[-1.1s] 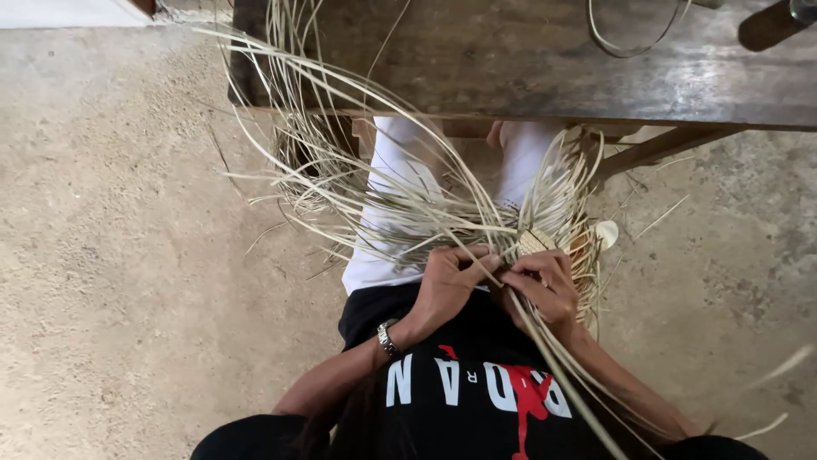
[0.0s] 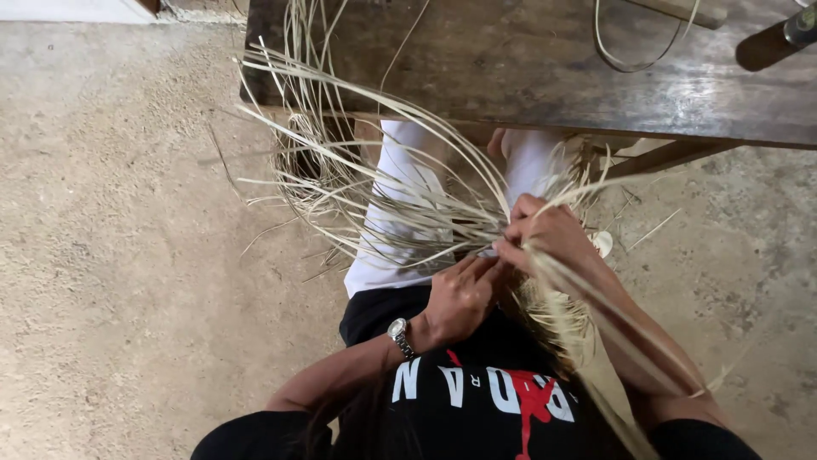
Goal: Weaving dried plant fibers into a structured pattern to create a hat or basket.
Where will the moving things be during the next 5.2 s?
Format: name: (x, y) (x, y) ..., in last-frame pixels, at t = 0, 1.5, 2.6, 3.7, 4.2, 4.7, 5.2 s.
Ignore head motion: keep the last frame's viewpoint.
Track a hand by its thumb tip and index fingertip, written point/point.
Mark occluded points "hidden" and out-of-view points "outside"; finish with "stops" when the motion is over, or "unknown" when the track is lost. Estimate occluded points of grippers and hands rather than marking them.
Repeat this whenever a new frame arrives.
left hand: (499, 271)/(507, 262) (492, 250)/(497, 262) (495, 251)/(504, 254) (487, 259)/(495, 249) (484, 254)/(485, 270) (484, 258)/(487, 271) (503, 251)/(493, 271)
right hand: (499, 250)/(514, 256) (490, 218)/(489, 209) (488, 223)/(492, 219) (503, 222)/(497, 228) (509, 251)/(508, 248) (516, 240)/(507, 243) (527, 249)/(522, 239)

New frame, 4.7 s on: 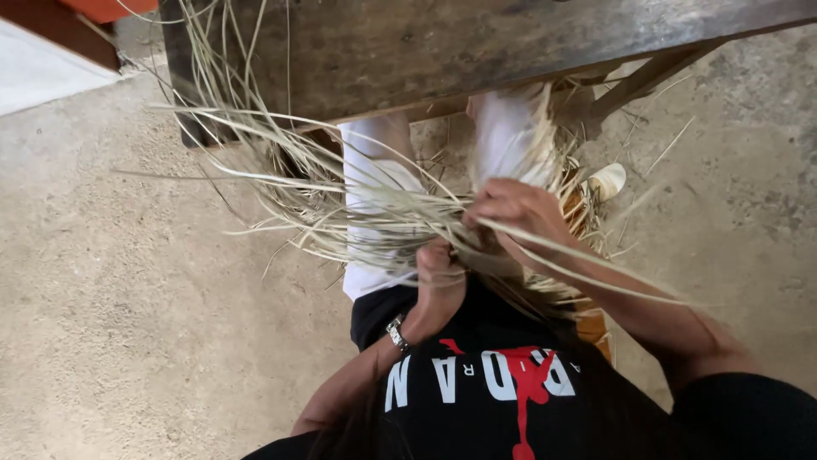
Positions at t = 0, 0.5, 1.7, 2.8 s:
left hand: (461, 241)/(468, 253) (473, 232)/(468, 254) (469, 246)/(470, 255) (487, 230)/(474, 253)
right hand: (476, 222)/(470, 226) (490, 228)/(486, 217) (486, 221)/(491, 221) (476, 230)/(483, 226)

